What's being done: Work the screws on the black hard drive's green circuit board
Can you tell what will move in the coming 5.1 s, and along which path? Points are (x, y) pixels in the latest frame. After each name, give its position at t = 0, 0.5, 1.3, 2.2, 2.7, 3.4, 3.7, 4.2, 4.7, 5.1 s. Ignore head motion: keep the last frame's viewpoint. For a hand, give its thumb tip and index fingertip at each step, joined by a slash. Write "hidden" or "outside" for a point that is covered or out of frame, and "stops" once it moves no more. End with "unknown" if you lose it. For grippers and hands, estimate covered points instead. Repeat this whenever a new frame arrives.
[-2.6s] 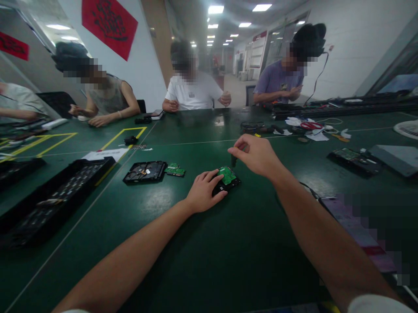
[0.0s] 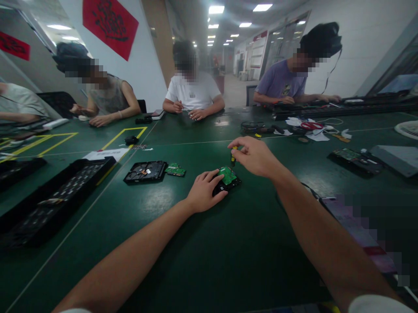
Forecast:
yellow and black screwdriver: (233, 158) (233, 158) (235, 158) (237, 155) (248, 151) hidden hidden hidden hidden hidden
right hand: (233, 150)/(229, 149) (233, 150)/(231, 150) (234, 151)/(234, 147) (234, 157)/(232, 147) (243, 142)/(244, 142) (236, 162)/(234, 158) (235, 160)/(235, 160) (238, 156)/(239, 156) (238, 157)/(239, 156) (236, 157)/(234, 156)

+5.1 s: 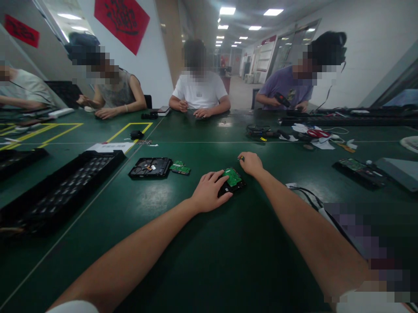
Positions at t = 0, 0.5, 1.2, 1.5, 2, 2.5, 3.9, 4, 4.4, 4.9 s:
yellow and black screwdriver: hidden hidden (252, 157) (258, 165) (263, 180) (263, 184) (259, 186) stops
right hand: (241, 159)/(239, 158) (240, 159)/(240, 159) (248, 158)/(248, 159) (247, 164)/(247, 163) (245, 173)/(245, 170) (244, 175)/(243, 172) (239, 178)/(240, 177) stops

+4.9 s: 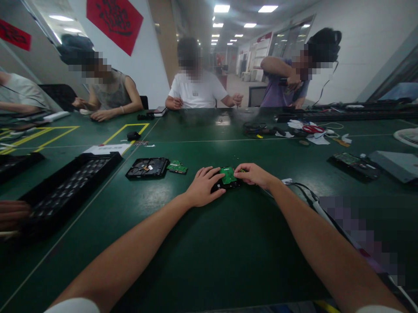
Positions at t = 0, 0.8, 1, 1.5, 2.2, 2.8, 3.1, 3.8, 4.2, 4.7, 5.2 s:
black hard drive with green circuit board: (225, 178) (225, 178) (225, 178) (225, 178) (225, 178) (222, 187) stops
yellow and black screwdriver: (255, 182) (254, 181) (254, 180) (254, 181) (252, 179) (251, 175) (253, 174) (254, 178) (253, 177) (250, 177) (250, 175)
left hand: (224, 191)/(226, 175) (224, 191)/(226, 175) (224, 191)/(226, 175) (224, 191)/(226, 175) (225, 189)/(223, 169) (218, 176)/(214, 168) (211, 172)/(213, 166) stops
right hand: (234, 175)/(236, 175) (233, 177)/(235, 175) (232, 176)/(236, 174) (233, 176)/(236, 174) (242, 163)/(242, 163) (247, 166)/(247, 158) (245, 163)/(246, 158) (244, 162)/(245, 160) stops

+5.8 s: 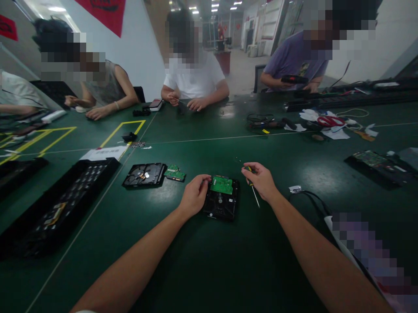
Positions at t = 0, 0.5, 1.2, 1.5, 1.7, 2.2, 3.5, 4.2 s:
black hard drive with green circuit board: (221, 197) (221, 197) (220, 197) (221, 198) (222, 196) (223, 202) (224, 217) (224, 201)
yellow and black screwdriver: (251, 184) (250, 183) (252, 182) (255, 187) (254, 189) (248, 182) (231, 185) (189, 162)
left hand: (206, 181)/(211, 178) (208, 183)/(212, 178) (210, 180)/(212, 173) (217, 173)/(216, 166) (219, 170)/(219, 165) (216, 177)/(216, 174) (222, 184)/(230, 177) (197, 162)/(195, 145)
right hand: (242, 170)/(244, 165) (242, 170)/(245, 164) (246, 168)/(251, 163) (253, 171)/(263, 167) (253, 174)/(256, 171) (257, 177)/(260, 174) (226, 193)/(233, 177) (222, 216)/(224, 189)

